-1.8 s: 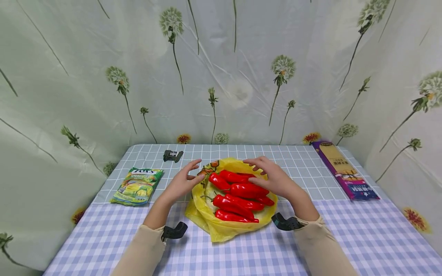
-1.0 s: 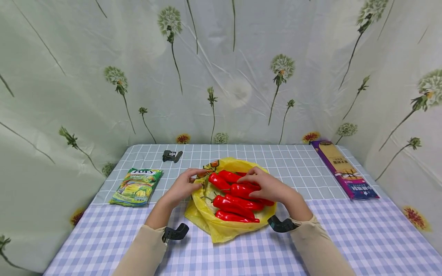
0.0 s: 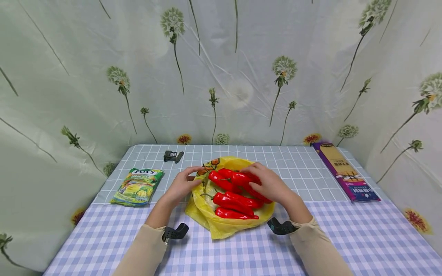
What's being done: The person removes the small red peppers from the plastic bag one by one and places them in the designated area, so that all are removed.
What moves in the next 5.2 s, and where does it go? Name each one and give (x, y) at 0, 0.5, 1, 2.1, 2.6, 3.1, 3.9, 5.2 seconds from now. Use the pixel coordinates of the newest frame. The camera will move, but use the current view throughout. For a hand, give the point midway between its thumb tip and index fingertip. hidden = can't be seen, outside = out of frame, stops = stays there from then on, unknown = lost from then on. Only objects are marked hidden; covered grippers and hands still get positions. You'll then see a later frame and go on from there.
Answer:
red pepper: (244, 180) (258, 162) (273, 156) (279, 167) (279, 171) stops
right hand: (243, 180) (256, 163) (269, 156) (277, 167) (276, 170) (278, 169) (280, 163) (233, 190)

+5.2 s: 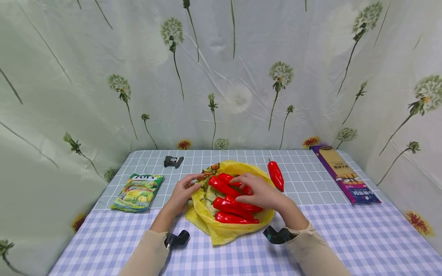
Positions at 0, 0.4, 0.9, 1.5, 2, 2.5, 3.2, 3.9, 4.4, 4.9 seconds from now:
red pepper: (231, 208) (231, 208) (228, 206) (227, 206) (229, 202) (241, 183) (268, 162) (282, 161) (288, 168) (290, 171)
right hand: (232, 194) (226, 202) (224, 208) (225, 208) (227, 202) (240, 181) (268, 160) (283, 159) (290, 165) (292, 171)

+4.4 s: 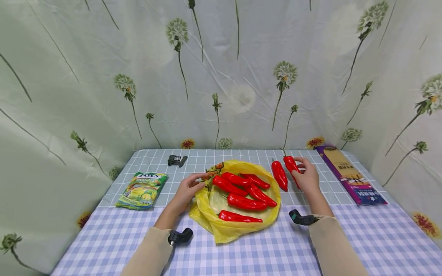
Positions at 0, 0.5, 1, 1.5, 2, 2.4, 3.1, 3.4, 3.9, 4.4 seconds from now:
red pepper: (292, 167) (293, 170) (291, 171) (287, 176) stops
right hand: (293, 165) (295, 171) (290, 171) (286, 170) (277, 163) (266, 163) (246, 189) (243, 198) (239, 203) (237, 207)

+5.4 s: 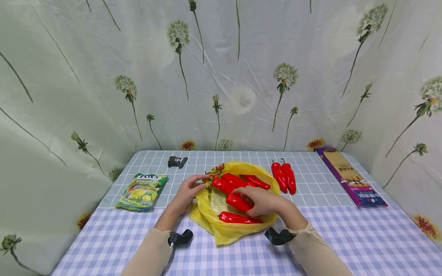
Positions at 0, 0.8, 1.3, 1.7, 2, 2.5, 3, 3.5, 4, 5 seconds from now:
red pepper: (240, 203) (242, 184) (252, 167) (262, 158) (273, 157) (284, 161) (292, 163) (296, 168) (298, 171) (301, 173)
right hand: (238, 207) (239, 185) (250, 169) (262, 160) (272, 158) (284, 161) (294, 164) (297, 168) (301, 173) (287, 163)

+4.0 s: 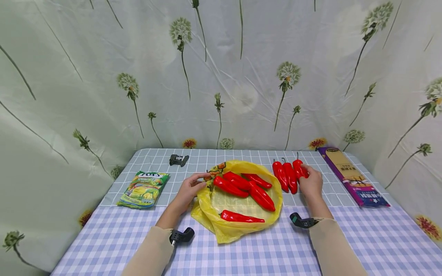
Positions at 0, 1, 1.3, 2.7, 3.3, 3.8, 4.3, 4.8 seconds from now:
right hand: (303, 172) (289, 162) (279, 162) (253, 191) (252, 193) (252, 191) (254, 190) (257, 191)

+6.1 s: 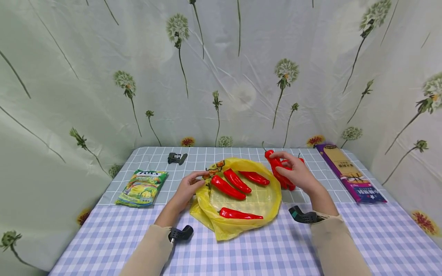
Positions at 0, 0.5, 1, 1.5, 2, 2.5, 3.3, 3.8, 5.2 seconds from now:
red pepper: (278, 167) (285, 161) (291, 161) (297, 166) (298, 170) (301, 171) (306, 171) (315, 166) (309, 171)
right hand: (272, 164) (280, 159) (289, 159) (295, 161) (296, 164) (299, 163) (305, 163) (315, 162) (306, 167)

